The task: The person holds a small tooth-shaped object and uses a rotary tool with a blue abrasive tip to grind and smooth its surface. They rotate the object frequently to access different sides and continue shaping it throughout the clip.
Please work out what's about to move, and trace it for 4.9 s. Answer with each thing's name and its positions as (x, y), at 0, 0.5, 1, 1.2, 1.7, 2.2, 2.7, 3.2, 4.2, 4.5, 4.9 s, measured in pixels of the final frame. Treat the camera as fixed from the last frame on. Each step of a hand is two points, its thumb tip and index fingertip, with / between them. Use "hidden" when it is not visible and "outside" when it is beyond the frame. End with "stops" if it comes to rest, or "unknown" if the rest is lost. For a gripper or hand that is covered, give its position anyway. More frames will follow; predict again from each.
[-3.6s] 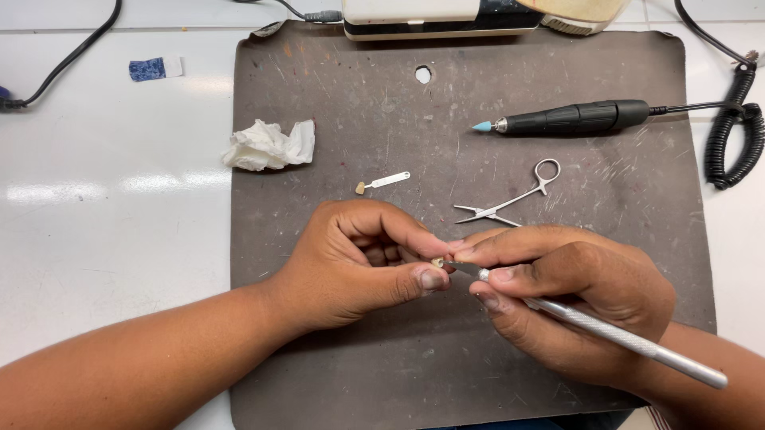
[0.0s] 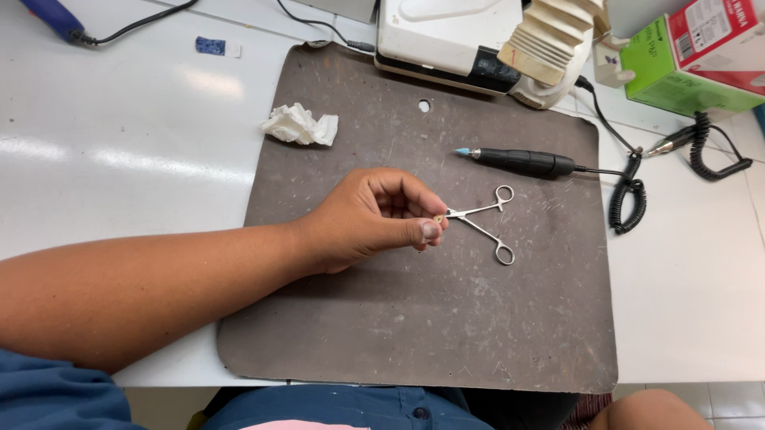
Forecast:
small tooth-shaped dental crown: (439, 220) (440, 219) (439, 220) (436, 224) (424, 249) (427, 265) (425, 273) (426, 276) hidden hidden (428, 283)
silver craft knife: hidden hidden hidden hidden (536, 310) (521, 333) (515, 338) (516, 340) (464, 306) stops
left hand: (432, 226)/(438, 214) (433, 225)/(439, 214) (431, 226)/(437, 216) (432, 233)/(434, 222) (418, 260)/(419, 245) (417, 278)/(421, 261) (415, 286)/(417, 268) (415, 289)/(415, 270) (419, 292)/(432, 275) (419, 291)/(429, 275) (416, 294)/(423, 276)

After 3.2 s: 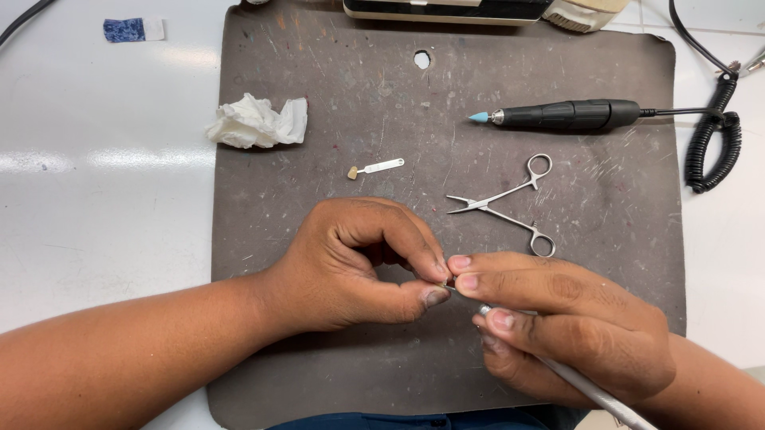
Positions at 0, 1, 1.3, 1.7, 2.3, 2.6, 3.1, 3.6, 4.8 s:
small tooth-shaped dental crown: (443, 284) hidden hidden (446, 292) hidden hidden hidden (456, 306) hidden
silver craft knife: (559, 368) (493, 320) (486, 323) (491, 324) (531, 379) (540, 382) (557, 389) (576, 396) (597, 366)
left hand: (432, 299)/(429, 279) (437, 304)/(450, 285) (437, 301)/(446, 284) (432, 306)/(439, 285) (453, 352)/(449, 337) (470, 426)/(477, 412) (466, 407)/(471, 395) (445, 317)/(450, 301) outside
right hand: (478, 329)/(496, 315) (486, 345)/(496, 322) (482, 342)/(496, 326) (486, 354)/(493, 325) (551, 390)/(509, 350) outside/(515, 416) (557, 416)/(523, 386) (527, 356)/(519, 329) (614, 340)/(563, 323)

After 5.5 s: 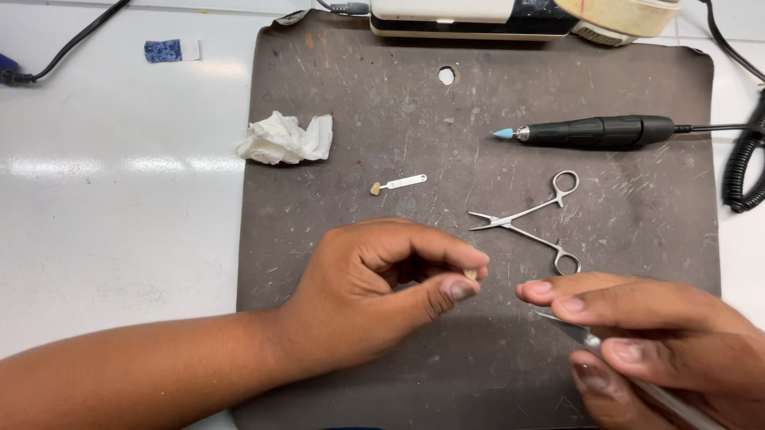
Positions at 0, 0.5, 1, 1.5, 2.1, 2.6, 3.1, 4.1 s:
small tooth-shaped dental crown: (471, 274) (466, 287) (469, 291) (472, 295) (470, 289) (463, 255) (447, 212) (446, 257)
silver craft knife: (651, 391) (588, 377) (591, 381) (592, 393) (602, 389) (583, 182) (597, 160) (597, 160)
black rotary tool with blue tip: (586, 133) (586, 133) (586, 133) (586, 133) (586, 133) (586, 133) (574, 123) (551, 264)
left hand: (465, 293)/(478, 269) (458, 298)/(472, 278) (462, 302)/(477, 284) (464, 307)/(481, 288) (459, 302)/(476, 282) (458, 264)/(472, 251) (437, 214)/(459, 213) (436, 261)/(447, 248)
right hand: (593, 335)/(565, 299) (513, 342)/(533, 323) (507, 342)/(526, 320) (507, 347)/(521, 328) (510, 329)/(529, 310) (570, 181)/(593, 158) (565, 120)/(572, 91) (452, 288)/(521, 252)

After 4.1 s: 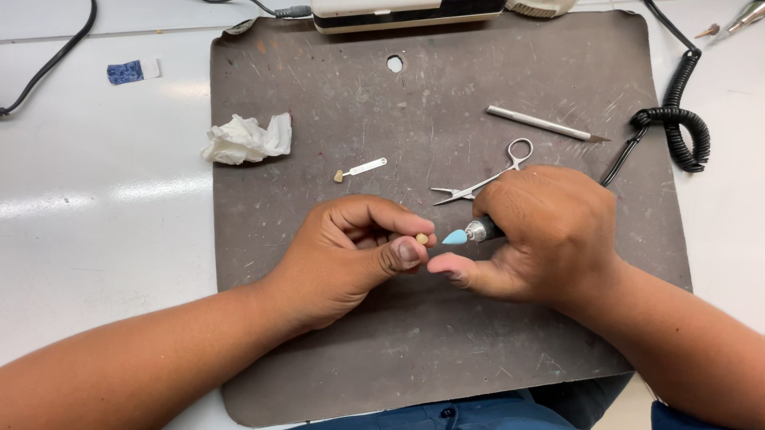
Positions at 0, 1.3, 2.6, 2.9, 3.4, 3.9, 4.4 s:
black rotary tool with blue tip: (502, 222) (490, 234) stops
left hand: (411, 243)/(422, 230) (415, 259)/(427, 250) (414, 257)/(426, 247) (417, 258)/(428, 246) stops
right hand: (429, 266)/(493, 225) (416, 274)/(491, 237) (418, 268)/(489, 237) stops

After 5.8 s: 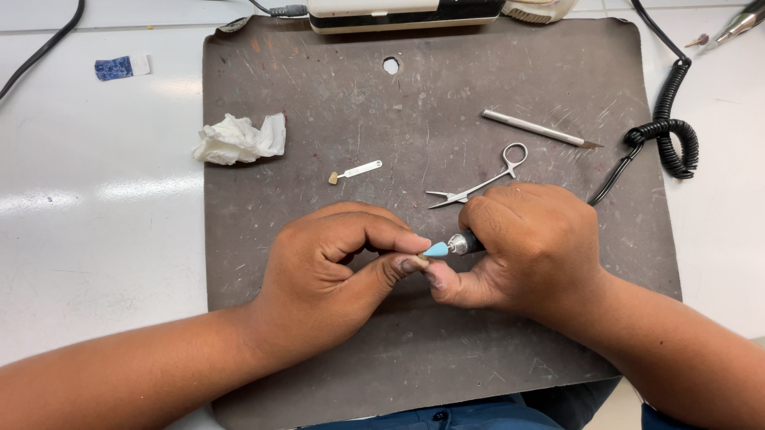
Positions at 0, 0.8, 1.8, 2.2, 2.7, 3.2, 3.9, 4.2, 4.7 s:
small tooth-shaped dental crown: (422, 257) (421, 252) (434, 271) (436, 276) (437, 277) (435, 273) (434, 270) (432, 263) (430, 261)
black rotary tool with blue tip: (483, 238) (489, 251) (496, 251) (496, 249) (497, 251) (497, 254) (497, 256) (497, 250) (495, 249)
left hand: (416, 264)/(416, 248) (422, 261)/(414, 253) (427, 291)/(419, 266) (427, 288)/(419, 269) (426, 291)/(420, 268) (425, 287)/(417, 267) (424, 284)/(418, 265) (424, 281)/(417, 262) (420, 275)/(413, 257)
right hand: (419, 261)/(483, 241) (428, 268)/(472, 241) (421, 294)/(506, 256) (421, 292)/(509, 256) (421, 295)/(511, 259) (422, 294)/(510, 259) (420, 291)/(509, 258) (419, 283)/(508, 254) (417, 278)/(500, 246)

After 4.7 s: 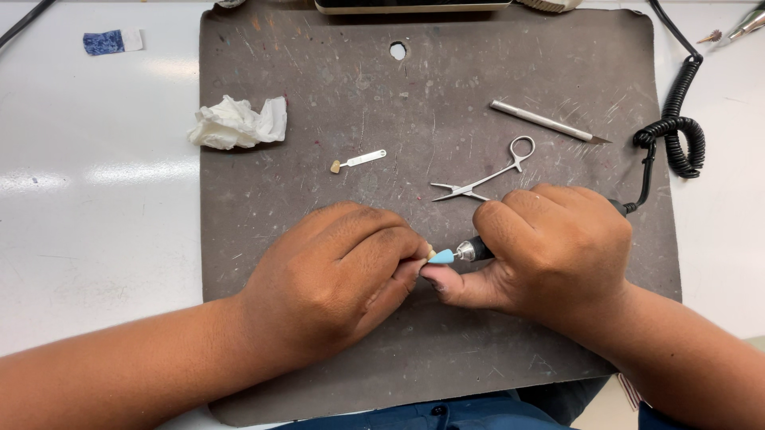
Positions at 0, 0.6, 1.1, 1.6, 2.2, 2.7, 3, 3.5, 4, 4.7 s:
small tooth-shaped dental crown: (432, 254) (429, 249) (429, 250) (432, 257) (435, 266) (437, 282) stops
black rotary tool with blue tip: (497, 244) (495, 239) (492, 244) (509, 282) (508, 284) (497, 251) stops
left hand: (421, 269)/(414, 250) (416, 268)/(413, 247) (416, 266)/(412, 250) (423, 279)/(422, 255) (424, 279)/(424, 263) (434, 299)/(419, 280) (434, 301)/(421, 284) (435, 302)/(423, 282) (431, 297)/(420, 278) (429, 302)/(415, 287)
right hand: (417, 272)/(502, 241) (416, 266)/(500, 241) (417, 269)/(501, 244) (449, 274)/(436, 248) (444, 270)/(453, 254) (426, 300)/(495, 253) (425, 304)/(501, 253) (425, 309)/(511, 255) (422, 304)/(513, 257) (427, 305)/(497, 251)

